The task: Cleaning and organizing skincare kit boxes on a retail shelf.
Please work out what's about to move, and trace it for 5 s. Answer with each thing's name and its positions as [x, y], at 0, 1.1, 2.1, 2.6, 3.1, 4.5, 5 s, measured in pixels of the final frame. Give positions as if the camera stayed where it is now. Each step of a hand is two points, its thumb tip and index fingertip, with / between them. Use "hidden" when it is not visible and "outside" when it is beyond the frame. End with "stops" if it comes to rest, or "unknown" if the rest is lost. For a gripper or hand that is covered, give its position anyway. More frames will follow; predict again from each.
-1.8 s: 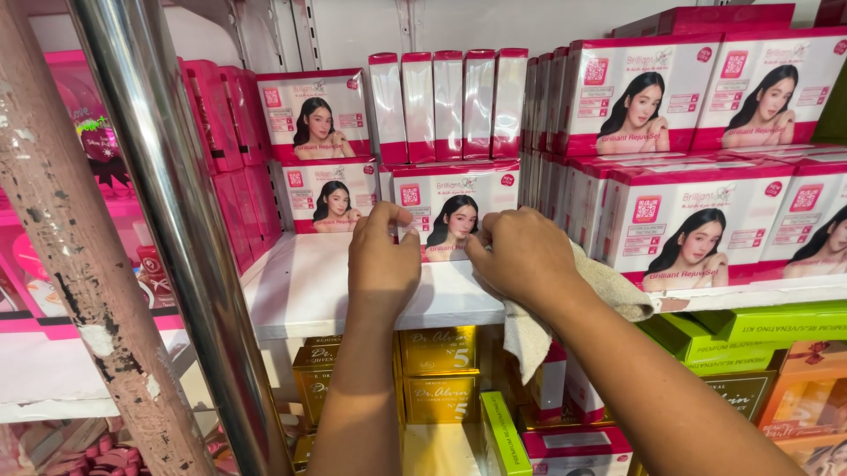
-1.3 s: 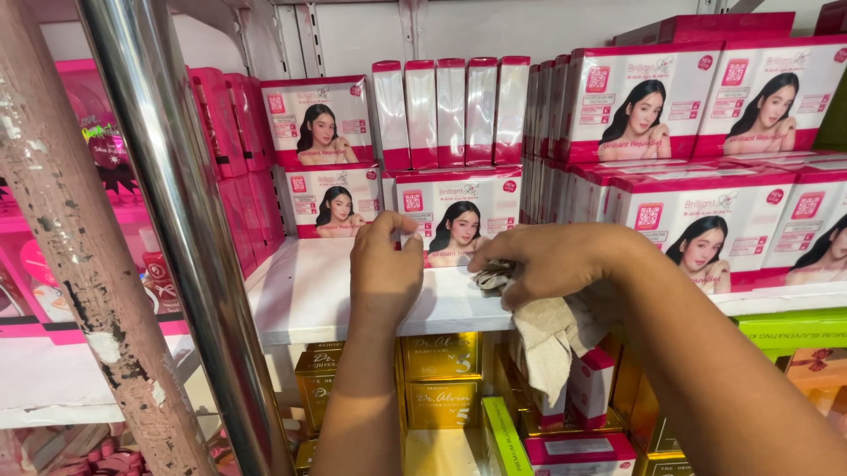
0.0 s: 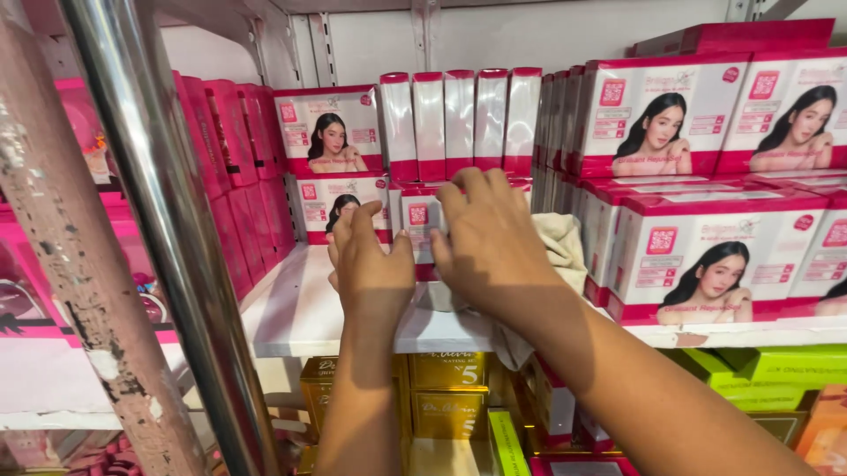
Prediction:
pink and white skincare kit box: [330, 132] [330, 132] [308, 132] [305, 129] [284, 144] [331, 209] [368, 246]
left hand: [404, 236]/[374, 204] [297, 140]/[278, 128] [264, 101]/[271, 127] [264, 100]/[267, 138] [242, 104]/[286, 120] [276, 125]/[277, 129] [299, 140]/[300, 146]
right hand: [436, 234]/[444, 194] [325, 156]/[334, 96] [283, 122]/[302, 54] [294, 125]/[309, 72] [289, 113]/[301, 79] [313, 153]/[333, 142] [343, 191]/[345, 167]

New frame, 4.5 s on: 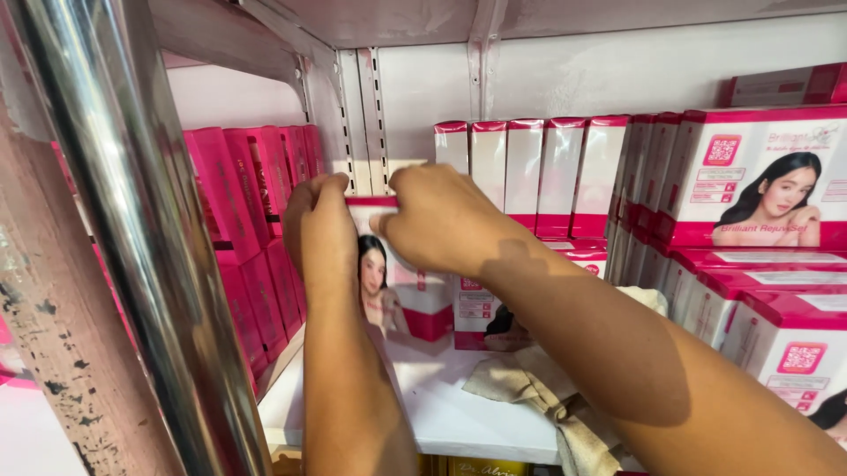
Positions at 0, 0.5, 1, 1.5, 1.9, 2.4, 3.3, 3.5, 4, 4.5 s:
pink and white skincare kit box: [390, 271] [431, 317] [457, 315] [428, 332] stops
pink and white skincare kit box: [378, 265] [378, 265] [378, 265] [378, 265] [378, 265] [399, 235] hidden hidden [411, 249] [408, 247]
left hand: [336, 179]/[335, 180] [360, 196]/[361, 201] [387, 199]/[396, 226] [392, 202]/[388, 230] [374, 200]/[360, 189] [387, 200]/[351, 164] [372, 211]/[369, 191] [373, 194]/[370, 145] [381, 222]/[388, 215] [383, 225]/[377, 187]
right hand: [380, 222]/[402, 203] [415, 273]/[415, 235] [471, 280]/[457, 245] [421, 281]/[428, 249] [391, 210]/[390, 195] [392, 214]/[398, 174] [407, 249]/[393, 230] [403, 239]/[385, 188] [382, 201]/[390, 191] [379, 196]/[381, 139]

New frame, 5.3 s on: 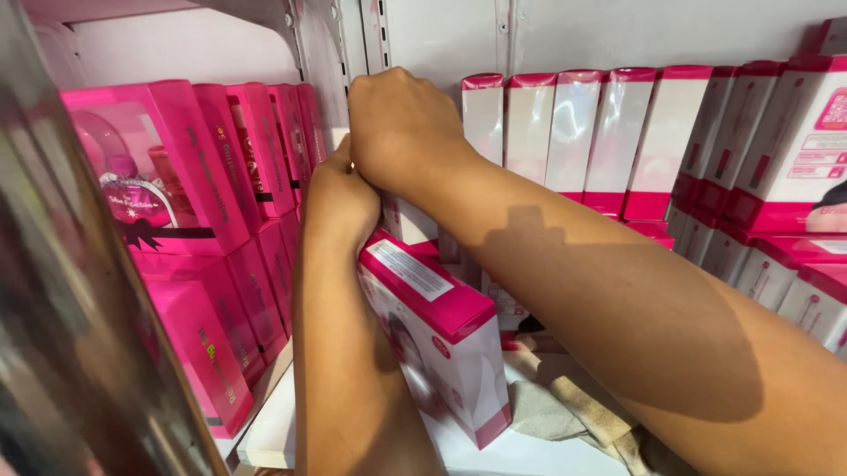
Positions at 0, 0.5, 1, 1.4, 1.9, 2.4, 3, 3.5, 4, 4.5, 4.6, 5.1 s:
pink and white skincare kit box: [434, 337] [434, 337] [434, 337] [434, 337] [434, 337] [441, 322] [440, 312] [456, 322] [455, 323] [456, 339] [457, 339] [372, 318]
pink and white skincare kit box: [408, 222] [453, 253] [566, 394] outside outside hidden hidden hidden hidden outside outside outside
left hand: [369, 160]/[371, 128] [377, 170]/[366, 173] [421, 189]/[424, 167] [460, 161]/[466, 219] [386, 207]/[395, 205] [403, 310]/[384, 291] [430, 356]/[402, 313] [420, 332]/[380, 286] [448, 315]/[380, 296] [478, 329]/[370, 338] [481, 333]/[363, 343] [346, 342]/[223, 369]
right hand: [369, 143]/[374, 127] [378, 169]/[384, 105] [444, 217]/[437, 80] [488, 235]/[478, 196] [548, 267]/[546, 256] [584, 372]/[653, 259] [594, 371]/[651, 265] [661, 370]/[666, 266] [628, 377]/[665, 285] [659, 348]/[661, 279] [655, 362]/[674, 279] [721, 373]/[781, 286]

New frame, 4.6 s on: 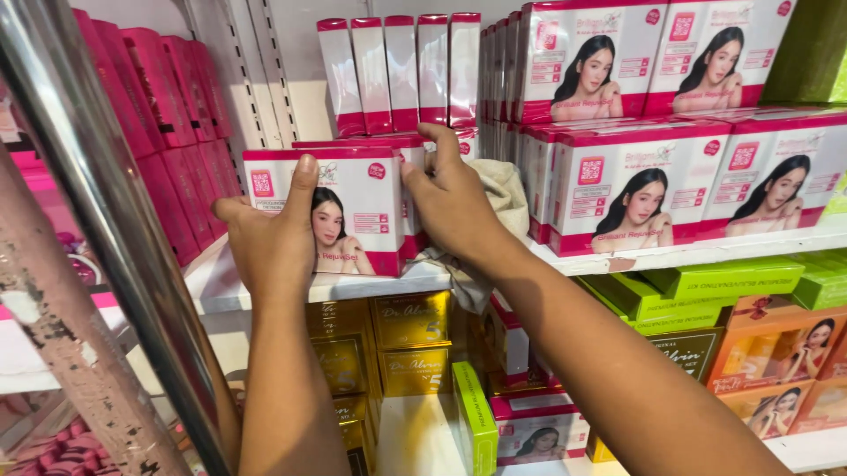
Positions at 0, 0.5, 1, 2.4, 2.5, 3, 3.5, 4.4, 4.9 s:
beige cleaning cloth: [496, 212] [496, 212] [496, 212] [496, 212] [496, 212] [496, 212] [496, 212] [478, 213] [451, 236]
pink and white skincare kit box: [323, 212] [254, 195] [230, 176] [213, 199] [212, 213] [208, 232] stops
pink and white skincare kit box: [404, 201] [393, 195] [404, 191] [389, 198] [383, 201] [392, 202] [394, 202] [380, 205] [405, 211]
left hand: [313, 162]/[249, 202] [225, 160]/[143, 213] [188, 174]/[143, 209] [249, 199]/[184, 208] [248, 197]/[189, 202] [375, 182]/[351, 124] [404, 178]/[386, 124] [446, 236]/[339, 163] [416, 220]/[383, 172]
right hand: [405, 165]/[419, 128] [440, 169]/[461, 122] [430, 181]/[467, 121] [414, 178]/[448, 155] [407, 184]/[444, 159] [414, 204]/[435, 153] [438, 198]/[449, 156] [479, 211]/[471, 161] [462, 229]/[464, 157]

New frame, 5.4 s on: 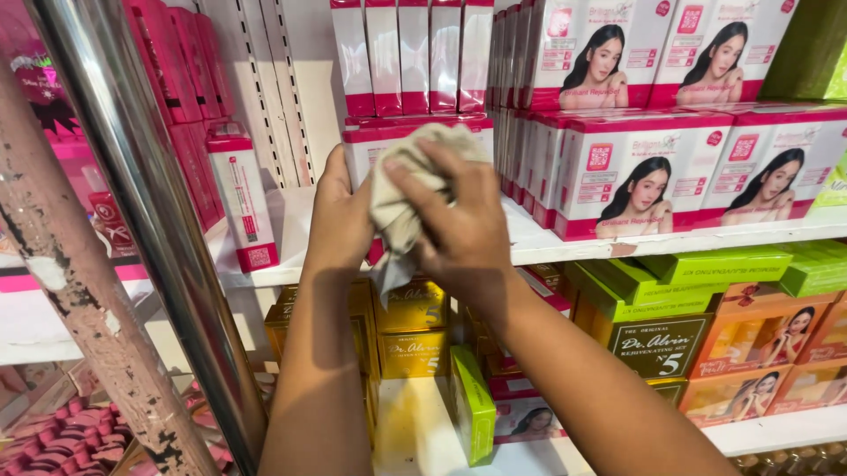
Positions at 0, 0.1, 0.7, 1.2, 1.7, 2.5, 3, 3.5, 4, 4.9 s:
beige cleaning cloth: [413, 192] [436, 177] [463, 166] [430, 173] [478, 166] [383, 203] [373, 237] [490, 165] [413, 180] [447, 174]
pink and white skincare kit box: [417, 192] [411, 186] [405, 194] [415, 202] [412, 199] [403, 183] [396, 179] [378, 170] [390, 134] [406, 176]
left hand: [384, 155]/[384, 142] [389, 155]/[384, 140] [397, 169]/[382, 140] [407, 182]/[390, 150] [397, 174]/[389, 152] [347, 157]/[371, 157] [311, 151]/[354, 159] [289, 155]/[328, 155] [304, 170]/[342, 180] [346, 149]/[354, 157]
right hand: [408, 218]/[388, 167] [433, 201]/[428, 141] [473, 167]/[472, 119] [433, 152]/[424, 115] [486, 160]/[499, 117] [421, 226]/[380, 160] [398, 253]/[360, 220] [469, 181]/[487, 132] [365, 230]/[431, 110] [407, 172]/[467, 126]

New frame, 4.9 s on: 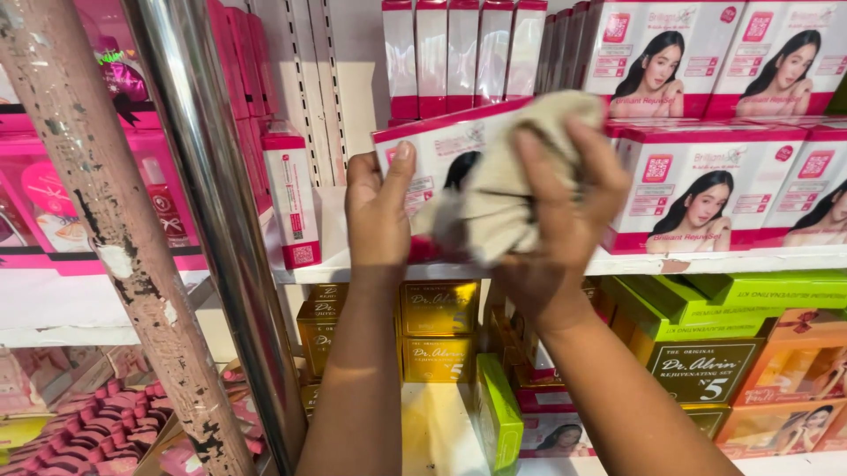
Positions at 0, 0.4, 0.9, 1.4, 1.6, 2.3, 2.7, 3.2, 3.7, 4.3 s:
beige cleaning cloth: [516, 178] [512, 149] [531, 154] [518, 182] [484, 242] [545, 220] stops
pink and white skincare kit box: [457, 178] [453, 178] [432, 160] [403, 140] [410, 141] [430, 133] [376, 157] [381, 158] [383, 152] [386, 145]
left hand: [399, 148]/[404, 157] [393, 146]/[401, 160] [359, 145]/[373, 149] [322, 154]/[333, 150] [326, 149]/[341, 140] [384, 138]/[344, 127] [401, 128]/[354, 126] [402, 166]/[356, 153] [395, 169]/[352, 133] [388, 159]/[365, 137]
right hand: [469, 175]/[542, 129] [513, 156]/[510, 103] [530, 169]/[556, 115] [542, 187]/[556, 169] [500, 236]/[483, 196] [451, 180]/[462, 148] [393, 203]/[416, 159] [434, 227]/[441, 220] [406, 189]/[371, 145] [413, 209]/[391, 159]

